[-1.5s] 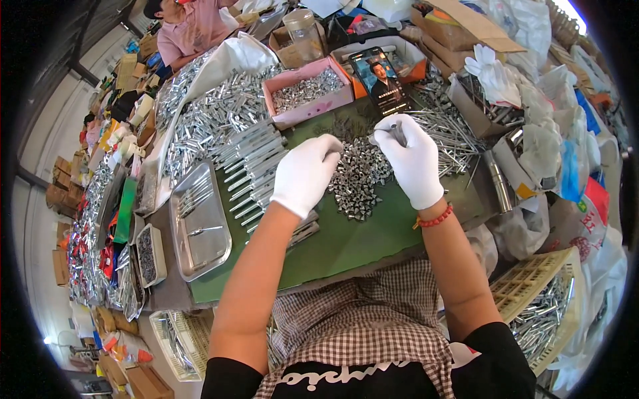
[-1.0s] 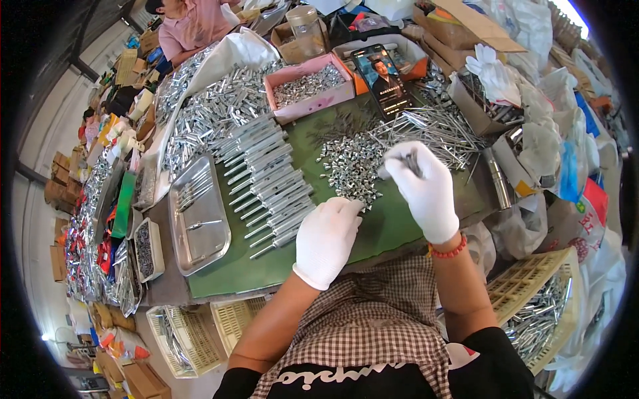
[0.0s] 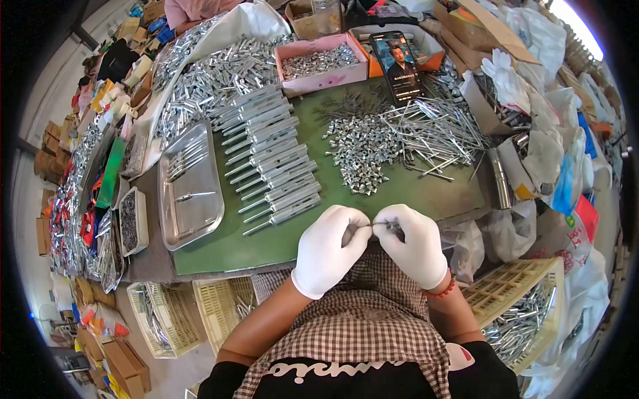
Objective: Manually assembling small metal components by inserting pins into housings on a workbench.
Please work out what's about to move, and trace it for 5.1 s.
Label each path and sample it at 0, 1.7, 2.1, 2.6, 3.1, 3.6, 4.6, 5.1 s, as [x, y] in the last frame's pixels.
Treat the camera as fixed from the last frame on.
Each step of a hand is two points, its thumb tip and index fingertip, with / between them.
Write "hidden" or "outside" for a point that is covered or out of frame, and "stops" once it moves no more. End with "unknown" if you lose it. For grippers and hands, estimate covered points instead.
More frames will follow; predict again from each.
bunch of small dark metal springs: [395, 230] [411, 189] [384, 115] [380, 121] [375, 122] [413, 219] hidden hidden
left hand: [365, 232]/[362, 226] [354, 111]/[347, 107] [355, 125]/[355, 126] [348, 127]/[353, 127] [337, 124]/[340, 123] [327, 106]/[331, 104] stops
right hand: [378, 230]/[379, 222] [403, 182]/[400, 172] [366, 122]/[368, 114] [362, 126]/[364, 122] [363, 128]/[364, 122] [386, 222]/[378, 216] [350, 266]/[351, 267] [353, 267]/[353, 264]

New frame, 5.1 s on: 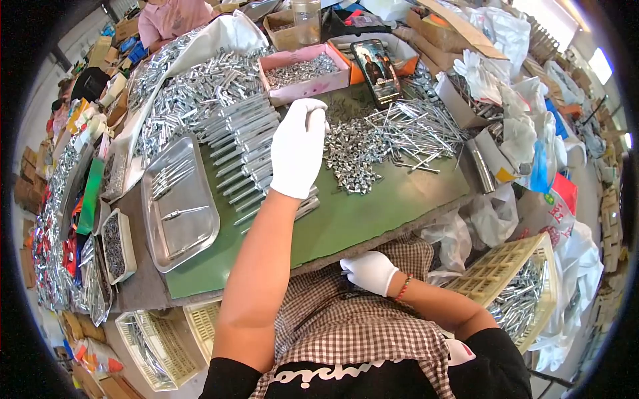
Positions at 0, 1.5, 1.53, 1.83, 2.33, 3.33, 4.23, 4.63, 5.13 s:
bunch of small dark metal springs: hidden [391, 147] [392, 148] [400, 164] [403, 153] [401, 137] [359, 120] [372, 122] [373, 129]
left hand: [319, 113]/[322, 110] [348, 142]/[352, 138] [345, 141]/[349, 138] [335, 142]/[337, 139] [363, 151]/[362, 141] [325, 133]/[325, 131] [336, 132]/[337, 116] [346, 134]/[350, 124] [346, 136]/[342, 132]
right hand: [349, 272]/[348, 268] [371, 152]/[374, 144] [374, 153]/[376, 145] [383, 166]/[386, 159] [381, 155]/[384, 148] [389, 137]/[385, 132] [350, 127]/[357, 129] [359, 133]/[358, 133] [358, 135]/[360, 128]

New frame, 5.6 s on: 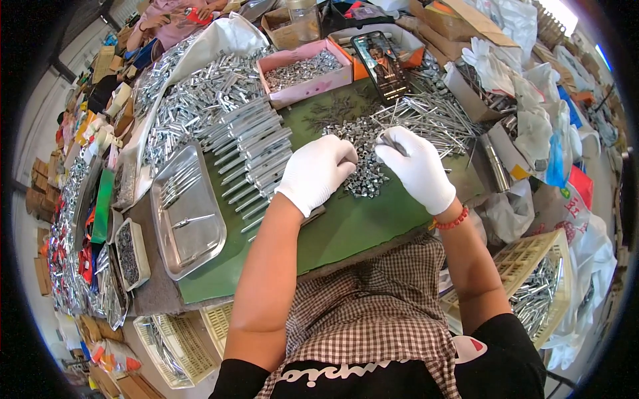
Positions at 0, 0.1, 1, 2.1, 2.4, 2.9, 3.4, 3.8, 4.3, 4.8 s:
bunch of small dark metal springs: [393, 145] [392, 150] [401, 166] hidden hidden [340, 112] [357, 111] [363, 116] [372, 128] [361, 102]
left hand: [350, 167]/[349, 160] [364, 158]/[365, 144] [362, 168]/[359, 165] [280, 104]/[277, 98] [284, 105]/[280, 99] [283, 105]/[282, 100] [311, 118]/[311, 109] [338, 130]/[337, 123] [343, 153]/[342, 149] [311, 125]/[315, 117]
right hand: [380, 150]/[383, 143] [378, 153]/[380, 149] [393, 169]/[397, 164] [313, 114]/[311, 113] [319, 113]/[314, 112] [340, 122]/[345, 115] [346, 120]/[351, 114] [349, 128]/[350, 125] [363, 134]/[365, 129] [355, 107]/[352, 108]

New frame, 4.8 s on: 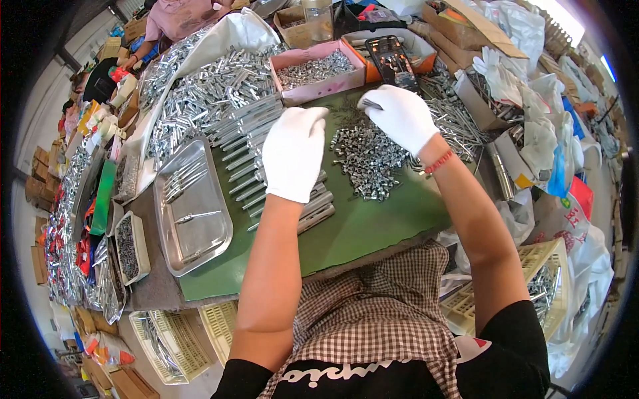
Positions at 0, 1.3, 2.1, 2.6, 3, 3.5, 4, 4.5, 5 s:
bunch of small dark metal springs: [371, 105] [373, 108] [389, 151] [426, 169] [412, 167] [423, 172] [421, 180] [417, 177] [420, 175]
left hand: [322, 125]/[326, 117] [347, 127]/[346, 121] [366, 144]/[363, 144] [368, 184]/[366, 179] [385, 173]/[385, 161] [348, 145]/[345, 141] [353, 176]/[351, 173] [382, 177]/[386, 166] [387, 174]/[390, 168]
right hand: [366, 109]/[362, 110] [355, 124]/[356, 117] [380, 143]/[378, 131] [409, 165]/[411, 154] [396, 170]/[397, 152] [404, 170]/[406, 155] [408, 177]/[406, 165] [400, 180]/[402, 161] [398, 175]/[395, 170]

